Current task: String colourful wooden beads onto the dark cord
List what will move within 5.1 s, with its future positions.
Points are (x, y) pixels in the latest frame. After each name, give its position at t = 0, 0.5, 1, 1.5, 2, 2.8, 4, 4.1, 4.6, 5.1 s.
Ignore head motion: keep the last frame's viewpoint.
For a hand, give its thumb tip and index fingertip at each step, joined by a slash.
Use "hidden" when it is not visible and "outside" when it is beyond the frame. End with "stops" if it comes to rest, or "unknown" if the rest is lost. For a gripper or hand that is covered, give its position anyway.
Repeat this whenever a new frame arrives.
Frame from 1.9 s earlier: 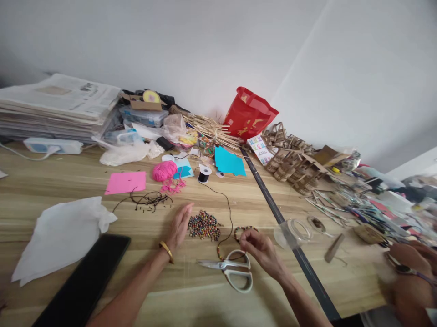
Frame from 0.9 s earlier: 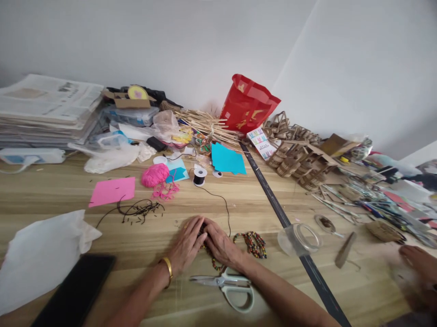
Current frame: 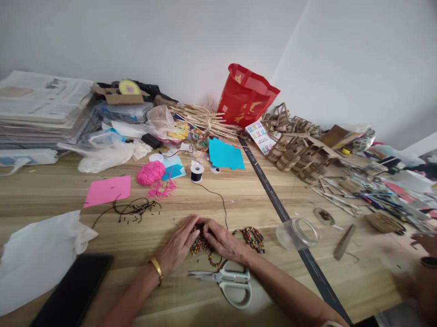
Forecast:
white-handled scissors: (223, 279) (237, 284) (230, 301) (208, 301) stops
dark cord with strung beads: (214, 263) (223, 252) (216, 256) (215, 264) (214, 267) (215, 266) (213, 263) stops
left hand: (197, 231)/(200, 218) (237, 297)/(237, 287) (227, 303)/(230, 295) (194, 259)/(197, 267) (196, 251)/(201, 261) (198, 250)/(201, 253) (202, 243)/(201, 241) (202, 243)/(201, 241) (204, 244)/(201, 244) (203, 245)/(202, 245)
right hand: (205, 235)/(204, 238) (217, 232)/(218, 236) (215, 226)/(216, 230) (216, 236)/(215, 241) (212, 238)/(211, 243) (212, 238)/(210, 241) (212, 244)/(210, 249) (212, 244)/(210, 248) (210, 245)/(207, 246) (209, 246)/(206, 248)

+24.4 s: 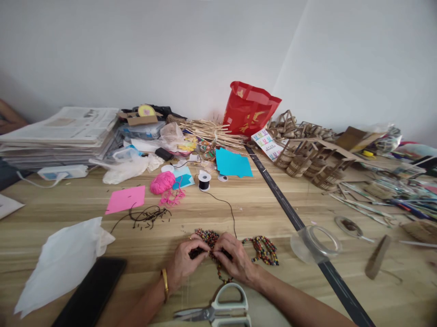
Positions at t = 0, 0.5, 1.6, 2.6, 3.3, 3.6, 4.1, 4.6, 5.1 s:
left hand: (206, 252)/(210, 255) (206, 252)/(210, 255) (207, 252)/(212, 255) (211, 255)/(210, 260) (215, 255)/(211, 261) (211, 252)/(209, 255) (202, 261)/(202, 265) (204, 253)/(206, 259) (207, 255)/(209, 259)
right hand: (215, 252)/(214, 257) (215, 253)/(214, 257) (215, 252)/(214, 256) (213, 263)/(214, 259) (214, 261)/(215, 262) (217, 254)/(215, 257) (222, 243)/(223, 247) (217, 254)/(217, 259) (216, 257)/(214, 261)

